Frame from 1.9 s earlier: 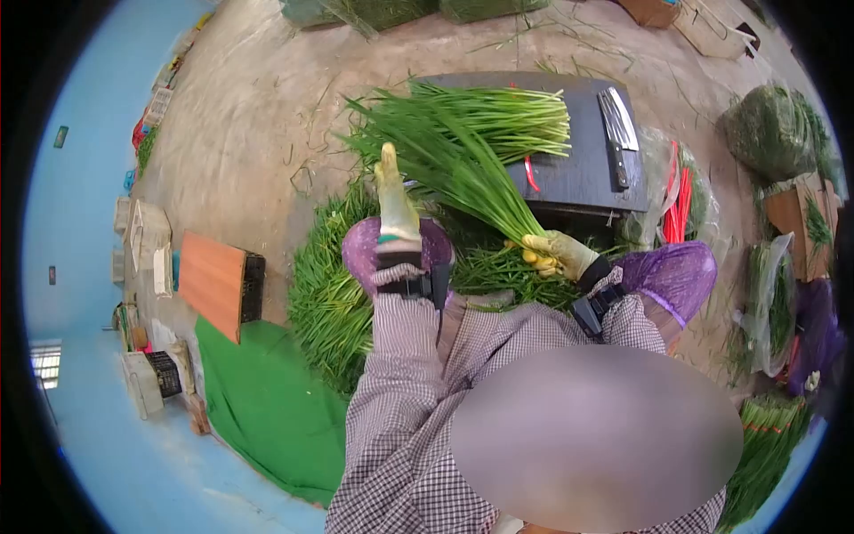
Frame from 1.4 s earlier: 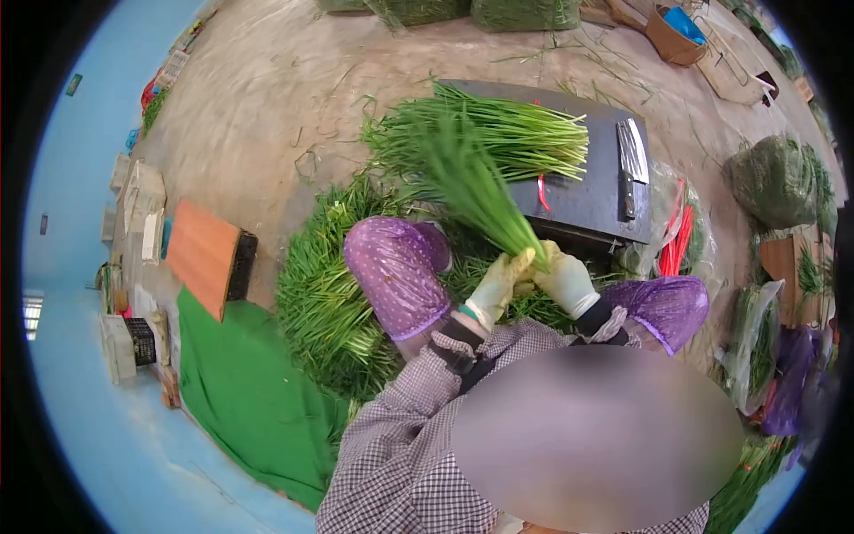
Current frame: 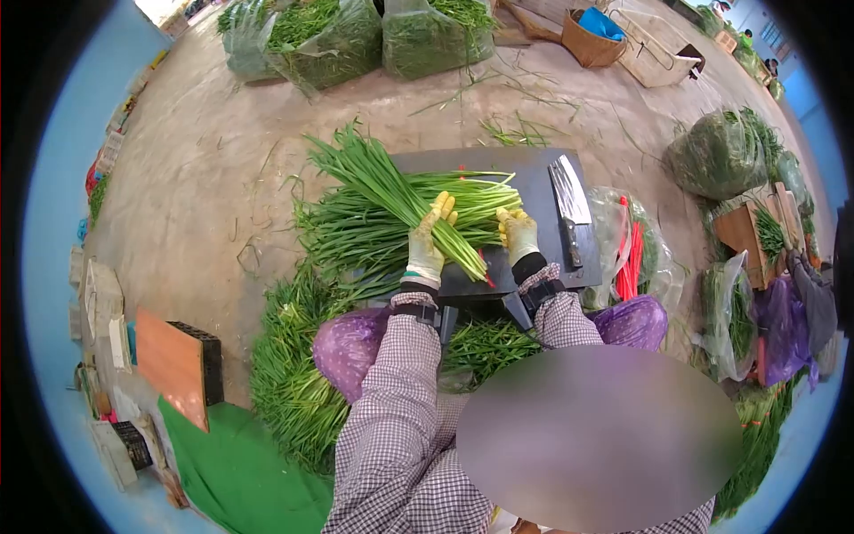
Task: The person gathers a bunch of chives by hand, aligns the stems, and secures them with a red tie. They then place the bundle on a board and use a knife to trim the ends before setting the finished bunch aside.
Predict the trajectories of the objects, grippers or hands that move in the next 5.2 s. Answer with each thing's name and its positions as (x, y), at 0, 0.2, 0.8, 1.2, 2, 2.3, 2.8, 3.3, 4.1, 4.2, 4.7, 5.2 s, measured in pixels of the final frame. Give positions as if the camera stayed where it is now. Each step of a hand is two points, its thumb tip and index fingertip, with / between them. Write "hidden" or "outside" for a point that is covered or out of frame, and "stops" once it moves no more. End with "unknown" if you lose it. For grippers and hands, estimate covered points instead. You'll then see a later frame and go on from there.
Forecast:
small handful of chives: (398, 198) (402, 208) (403, 210) (397, 228) hidden hidden hidden hidden hidden hidden hidden hidden
large bunch of chives: (394, 224) (394, 224) (394, 224) (394, 224) (409, 215) (409, 218) (397, 228) (393, 227) (404, 216) stops
left hand: (435, 208)/(438, 200) (429, 208)/(434, 200) (426, 210)/(432, 200) (417, 221)/(426, 206) (474, 215)/(461, 179) (475, 220)/(459, 184) (454, 219)/(448, 190) (478, 221)/(458, 188) (485, 236)/(449, 186) (485, 237)/(450, 180) (476, 227)/(459, 179) (479, 224)/(461, 177)
right hand: (498, 209)/(499, 216) (504, 215)/(506, 220) (560, 348)/(564, 343) (483, 247)/(476, 221) (507, 261)/(507, 247) (494, 298)/(509, 300) (354, 203)/(342, 206) (399, 200)/(382, 195) (466, 177)/(478, 179) (466, 182)/(479, 185) (473, 203)/(480, 195) (458, 319)/(461, 310)

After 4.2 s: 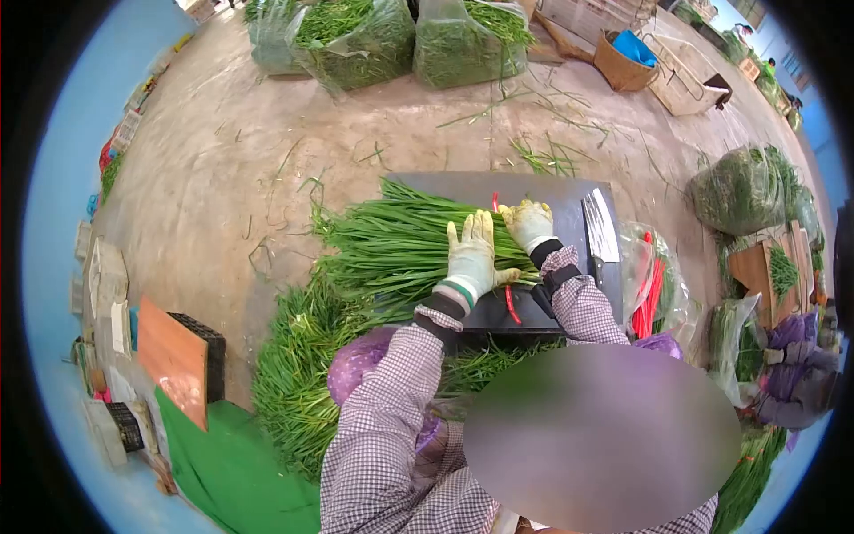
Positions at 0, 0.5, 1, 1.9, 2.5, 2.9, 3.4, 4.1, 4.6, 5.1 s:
large bunch of chives: (430, 240) (428, 237) (433, 239) (432, 242) (424, 234) (415, 241) (417, 246) (434, 250) (431, 251) (427, 259)
red tie: (510, 302) (510, 302) (510, 302) (510, 302) (510, 302) (510, 302) (510, 302) (509, 293) (498, 211) (497, 223)
left hand: (516, 273)/(485, 211) (506, 260)/(491, 207) (510, 258)/(494, 206) (510, 259)/(496, 210) (510, 267)/(496, 219) (500, 276)/(489, 219) (514, 278)/(497, 204) (506, 277)/(496, 223) (508, 281)/(497, 218) (503, 280)/(494, 239)
right hand: (499, 211)/(510, 214) (508, 238)/(515, 229) (480, 354)/(484, 345) (515, 355)/(516, 349) (512, 263)/(508, 219) (517, 278)/(493, 212) (512, 273)/(508, 230) (515, 317)/(519, 311) (506, 258)/(508, 249) (493, 202)/(496, 198)

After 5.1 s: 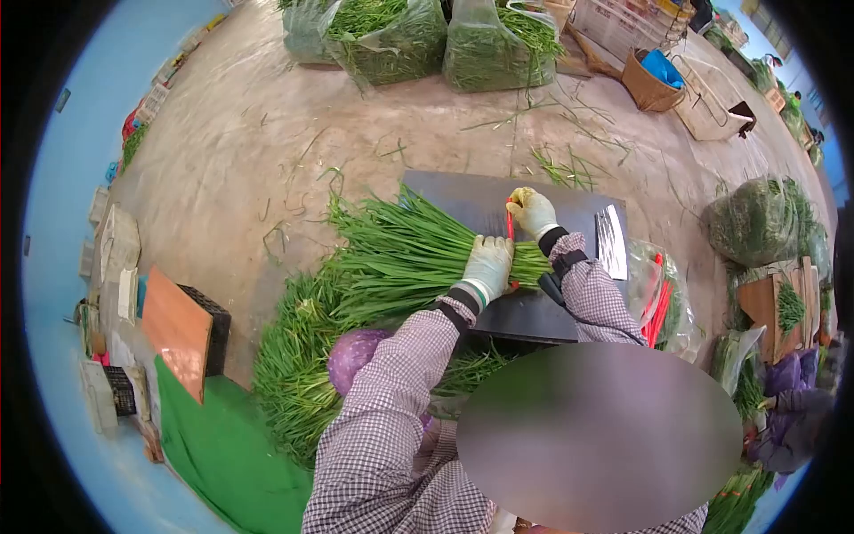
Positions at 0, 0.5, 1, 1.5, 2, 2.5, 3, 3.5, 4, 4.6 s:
large bunch of chives: (438, 258) (440, 259) (441, 263) (446, 259) (435, 261) (442, 266) (438, 253) (454, 264) stops
red tie: (510, 230) (517, 262) (515, 272) (512, 278) (510, 284) (519, 270) (516, 264) (519, 268) (510, 276) (515, 279)
left hand: (510, 285)/(505, 244) (516, 282)/(510, 248) (511, 299)/(512, 265) (507, 283)/(511, 267) (514, 286)/(514, 264) (528, 274)/(524, 272) (511, 255)/(509, 252) (515, 279)/(508, 273) (512, 283)/(508, 281) (508, 282)/(507, 278)
right hand: (508, 208)/(512, 204) (529, 271)/(534, 264) (511, 281)/(517, 275) (513, 277)/(517, 264) (511, 268)/(515, 260) (515, 260)/(518, 255) (520, 275)/(525, 273) (518, 283)/(522, 275) (512, 260)/(518, 257) (519, 263)/(522, 256)

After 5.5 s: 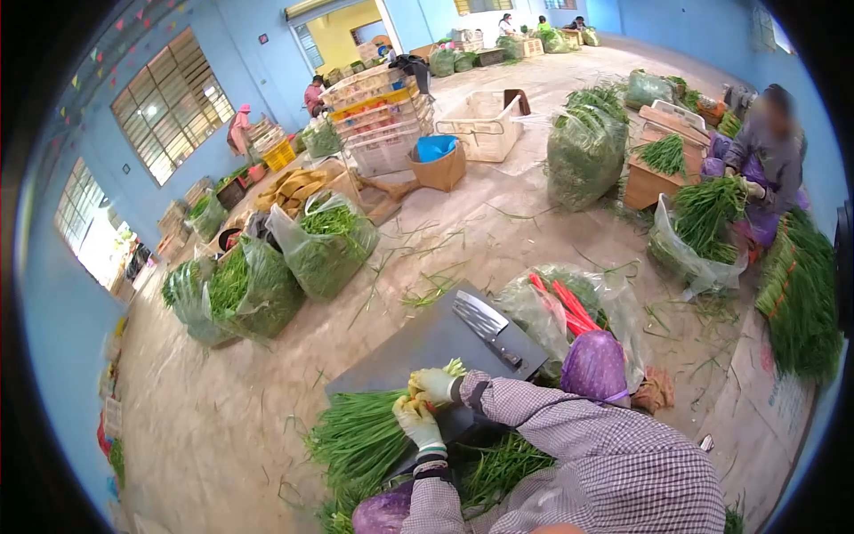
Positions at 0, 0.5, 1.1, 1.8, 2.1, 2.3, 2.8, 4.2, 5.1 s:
black-handled knife: (486, 324) (486, 324) (486, 324) (486, 324) (486, 324) (486, 324) (486, 324) (470, 383) (459, 382)
left hand: (423, 402)/(418, 401) (422, 403)/(416, 405) (397, 376)/(396, 375) (433, 404)/(418, 408) (429, 404)/(420, 406) (420, 401)/(414, 398) (428, 401)/(404, 377) (454, 396)/(432, 378) (452, 393)/(434, 380)
right hand: (416, 398)/(416, 393) (419, 399)/(416, 394) (434, 414)/(434, 409) (420, 400)/(420, 396) (421, 398)/(423, 394) (428, 393)/(431, 390) (450, 402)/(424, 371) (479, 393)/(485, 383) (467, 391)/(478, 385)

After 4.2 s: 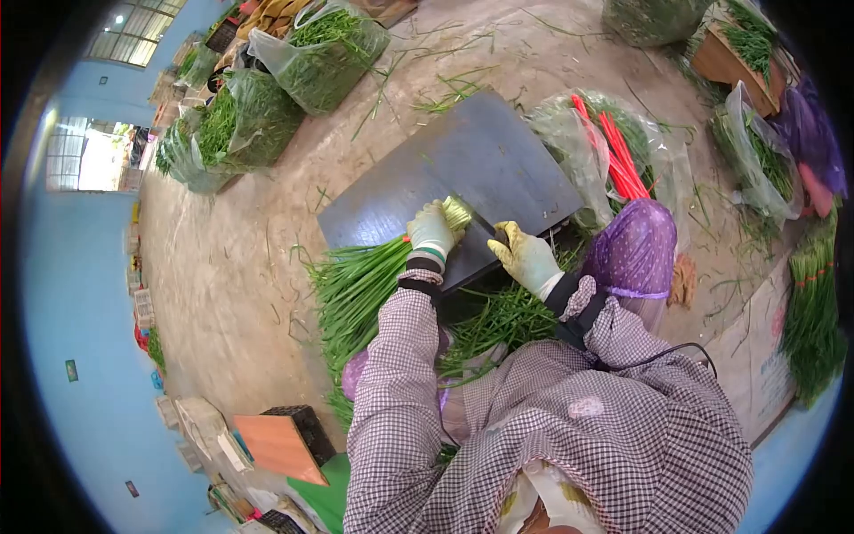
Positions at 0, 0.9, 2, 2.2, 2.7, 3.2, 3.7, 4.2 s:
large bunch of chives: (374, 270) (376, 269) (378, 272) (377, 273) (370, 268) (386, 277) (392, 288) (376, 277)
black-handled knife: (483, 223) (469, 218) (480, 194) (482, 190) (462, 212) (457, 185) (480, 235) (470, 193)
left hand: (462, 233)/(437, 207) (461, 229)/(440, 209) (460, 228)/(459, 207) (464, 241)/(436, 209) (449, 243)/(422, 215) (456, 252)/(425, 219) (477, 272)/(443, 240) (458, 254)/(423, 208)
right hand: (492, 242)/(501, 227) (478, 234)/(492, 227) (469, 223)/(466, 220) (492, 223)/(506, 223) (480, 234)/(495, 226) (476, 212)/(492, 215) (488, 259)/(507, 254) (487, 229)/(505, 224)

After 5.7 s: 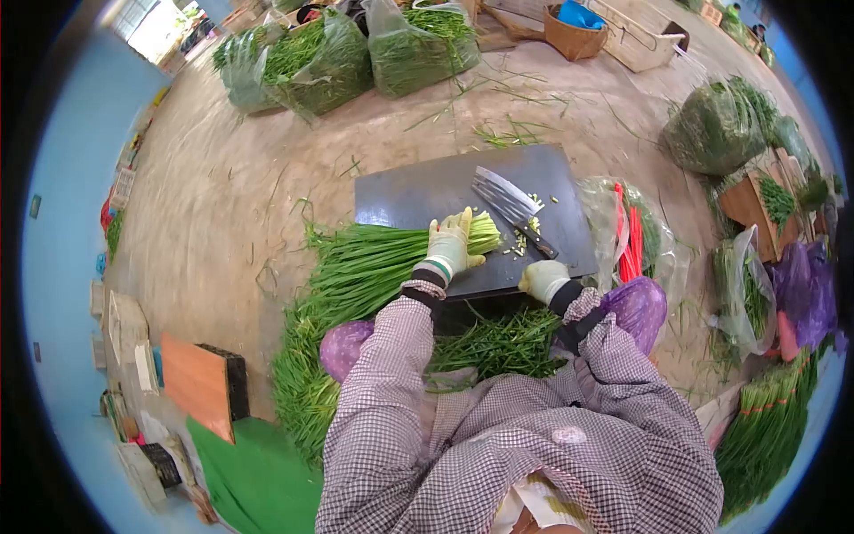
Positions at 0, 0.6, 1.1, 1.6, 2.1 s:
large bunch of chives: (398, 254) (391, 255) (409, 270) (406, 267) (387, 276)
black-handled knife: (514, 208) (509, 200) (515, 202) (503, 244) (497, 212)
left hand: (479, 258)/(466, 210) (483, 253)/(463, 210) (495, 276)/(475, 230) (494, 267)/(472, 225) (478, 306)/(478, 299)
right hand: (519, 277)/(530, 280) (527, 234)/(527, 211) (523, 239)/(525, 215) (510, 275)/(519, 266) (461, 269)/(446, 225)

